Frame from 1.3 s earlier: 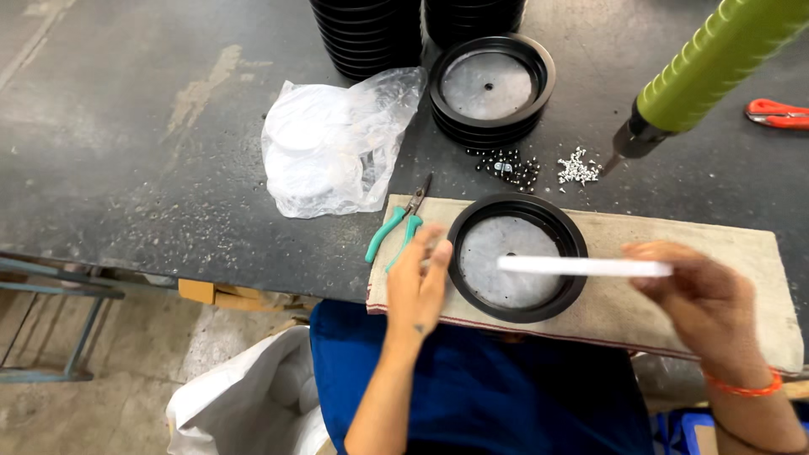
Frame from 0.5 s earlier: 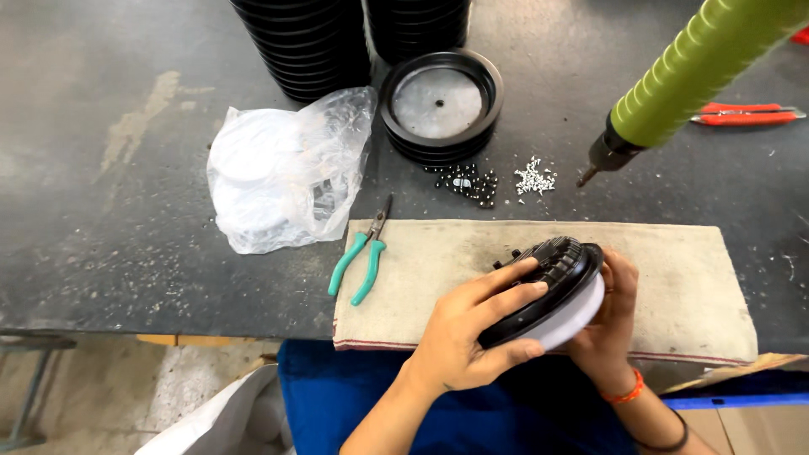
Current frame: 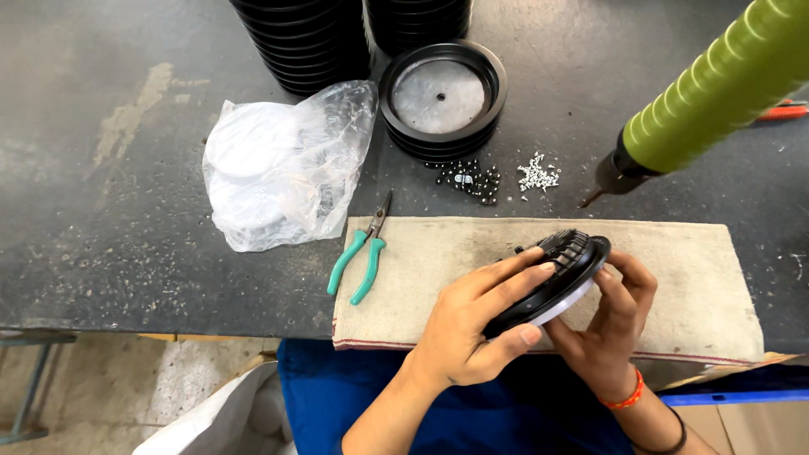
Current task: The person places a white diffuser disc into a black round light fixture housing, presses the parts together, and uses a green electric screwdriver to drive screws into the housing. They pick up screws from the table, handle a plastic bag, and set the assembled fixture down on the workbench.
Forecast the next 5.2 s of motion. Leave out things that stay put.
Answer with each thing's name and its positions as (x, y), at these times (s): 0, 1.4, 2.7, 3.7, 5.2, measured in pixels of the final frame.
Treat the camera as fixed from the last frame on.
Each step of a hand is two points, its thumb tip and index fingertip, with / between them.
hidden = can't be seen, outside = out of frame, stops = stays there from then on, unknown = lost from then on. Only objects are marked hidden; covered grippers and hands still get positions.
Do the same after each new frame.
black round fixture housing: (550, 283) (541, 312) (532, 298) (542, 278) (506, 270)
white diffuser disc: (562, 303) hidden hidden (555, 292) (518, 287)
green electric screwdriver: (708, 91) (708, 91) (708, 91) (781, 136) (783, 91)
small silver screw: hidden hidden (545, 300) (549, 276) hidden
left hand: (537, 334)/(541, 270) (539, 343)/(518, 299) (535, 325)/(512, 276) (543, 300)/(513, 254) (491, 290)/(474, 245)
right hand: (544, 302)/(604, 272) (533, 199)/(524, 191) (588, 318)/(554, 303) (716, 164)/(700, 143) (671, 211)/(644, 156)

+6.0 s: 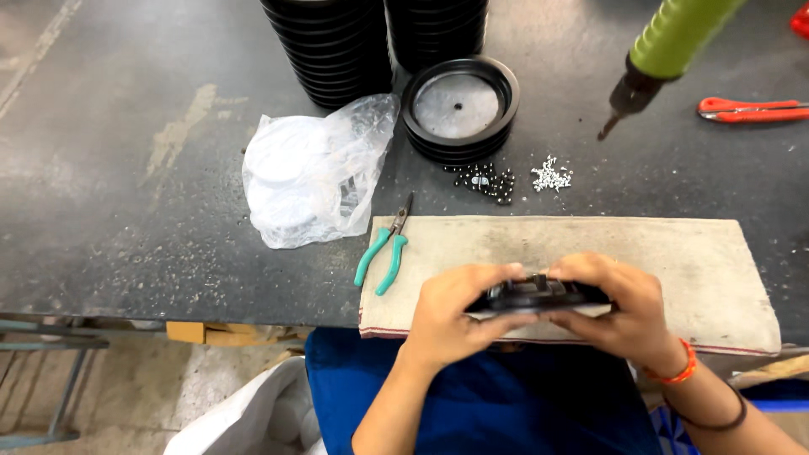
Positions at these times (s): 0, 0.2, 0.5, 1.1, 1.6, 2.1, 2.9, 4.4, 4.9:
black round fixture housing: (537, 296) (547, 319) (544, 332) (540, 310) (496, 300) (473, 299) (531, 317) (552, 300) (553, 300)
green electric screwdriver: (667, 48) (667, 48) (667, 48) (667, 48) (667, 48) (667, 48) (667, 48) (740, 239) (734, 235)
small silver screw: hidden hidden hidden hidden hidden hidden (529, 308) (552, 298) (555, 295)
left hand: (528, 322)/(513, 269) (538, 341)/(530, 291) (546, 352)/(531, 301) (544, 325)/(536, 274) (515, 315)/(510, 267) (509, 310)/(501, 261) (526, 325)/(526, 276) (547, 317)/(531, 265) (549, 317)/(534, 265)
right hand: (546, 313)/(554, 271) (547, 328)/(563, 289) (546, 336)/(566, 301) (571, 191)/(574, 180) (547, 200)/(554, 188) (550, 294)/(542, 282) (569, 320)/(542, 310) (697, 264)/(687, 224) (679, 264)/(671, 216)

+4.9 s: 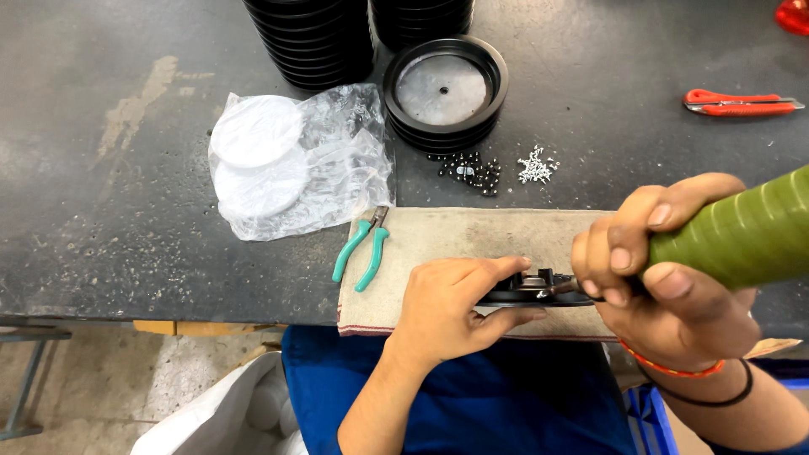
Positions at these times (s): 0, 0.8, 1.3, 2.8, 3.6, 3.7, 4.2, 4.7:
black round fixture housing: (533, 291) (552, 282) (530, 270) outside outside outside outside hidden
green electric screwdriver: (727, 240) (726, 224) (728, 114) (639, 61) stops
small silver screw: (541, 294) (556, 283) (534, 284) hidden hidden hidden hidden hidden
left hand: (535, 317)/(521, 264) (551, 306)/(533, 255) (534, 306)/(514, 254) (438, 341)/(436, 323) (507, 403)/(503, 354) (508, 415)/(508, 358) (480, 365)/(487, 344) (475, 353)/(473, 336)
right hand: (674, 272)/(669, 221) (639, 256)/(656, 203) (668, 220)/(636, 147) (736, 285)/(786, 271) (620, 256)/(641, 237) (622, 254)/(642, 236) (635, 247)/(653, 243) (637, 213)/(646, 202)

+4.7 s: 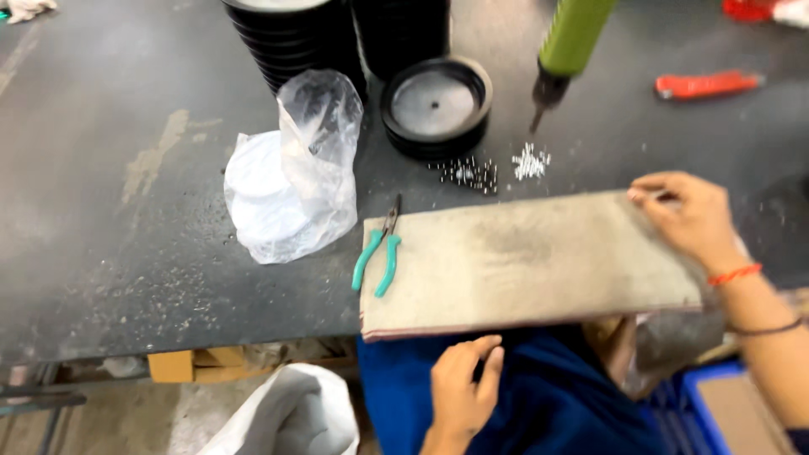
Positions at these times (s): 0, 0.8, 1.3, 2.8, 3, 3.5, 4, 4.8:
green electric screwdriver: (569, 44) (569, 44) (650, 54) (641, 142) (639, 142) (637, 145) (625, 148) (643, 151)
black round fixture housing: (436, 102) (431, 93) (495, 263) (518, 261) stops
left hand: (499, 349)/(494, 333) (449, 114)/(442, 111) (441, 282)/(454, 269) (478, 226)/(462, 210) (445, 182)/(441, 173) (449, 202)/(441, 191) (451, 190)/(449, 180) (511, 259)/(520, 247)
right hand: (633, 196)/(640, 185) (597, 217)/(604, 204) outside/(639, 23) (573, 171)/(579, 146) (564, 175)/(573, 155) (572, 168)/(585, 147) (545, 180)/(562, 164) (580, 169)/(593, 152)

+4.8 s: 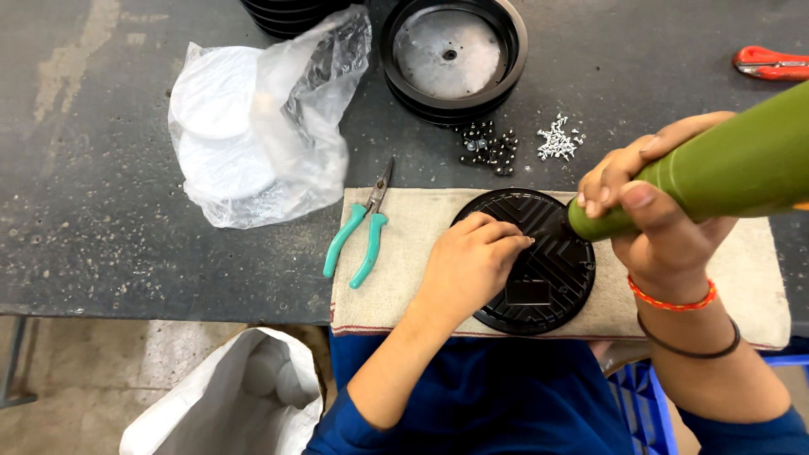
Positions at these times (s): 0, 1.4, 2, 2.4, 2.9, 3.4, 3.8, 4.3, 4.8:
green electric screwdriver: (720, 167) (710, 159) (697, 166) (678, 147) (720, 133) (745, 111) stops
black round fixture housing: (522, 262) (522, 262) (522, 262) (522, 262) (529, 294) (523, 262) (511, 267) stops
small black screw: hidden (532, 241) (533, 241) (533, 241) (532, 268) hidden hidden hidden hidden
left hand: (513, 254)/(526, 242) (516, 252)/(522, 239) (481, 230)/(490, 205) (482, 233)/(491, 204) (508, 372)/(519, 289) (475, 223)/(464, 200) (456, 229)/(443, 210) (454, 230)/(448, 216) (456, 227)/(450, 215)
right hand: (634, 181)/(656, 158) (632, 179)/(659, 144) (613, 186)/(641, 155) (597, 177)/(619, 145) (680, 160)/(684, 123) (632, 201)/(629, 200) (577, 243)/(583, 229) stops

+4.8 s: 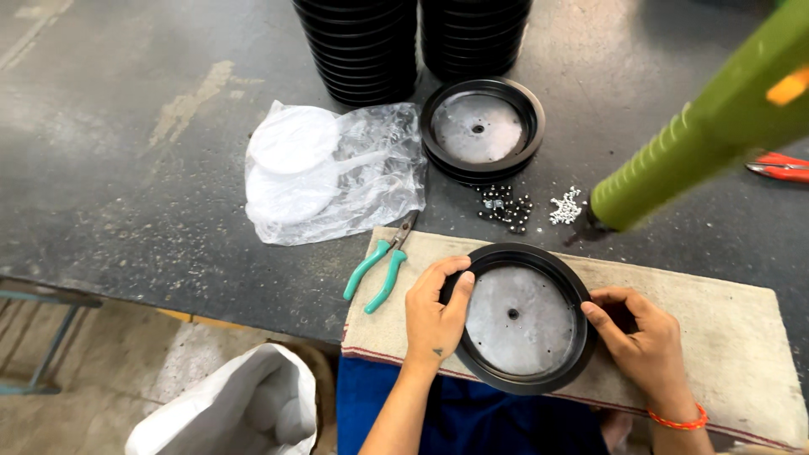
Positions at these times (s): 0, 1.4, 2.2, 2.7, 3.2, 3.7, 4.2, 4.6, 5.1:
clear plastic bag: (332, 172) (294, 185) (283, 188) (315, 200) (335, 206) (350, 208) (358, 194) (346, 218) (234, 206)
pair of white diffuser discs: (292, 162) (292, 162) (292, 162) (292, 162) (292, 162) (313, 181) (315, 187) (300, 200) (343, 160)
left hand: (468, 275)/(464, 264) (331, 225)/(328, 221) (335, 249)/(335, 239) (316, 254)/(314, 249) (297, 232)/(300, 230) (302, 189)/(284, 171) (275, 185)/(262, 174) (215, 175)/(246, 185) (135, 216)/(115, 221)
right hand: (589, 307)/(597, 296) (608, 310)/(613, 305) (357, 245)/(357, 218) (421, 221)/(416, 205) (364, 226)/(351, 212) (340, 200)/(357, 186) (339, 177)/(339, 176) (340, 184)/(339, 181) (390, 144)/(380, 143)

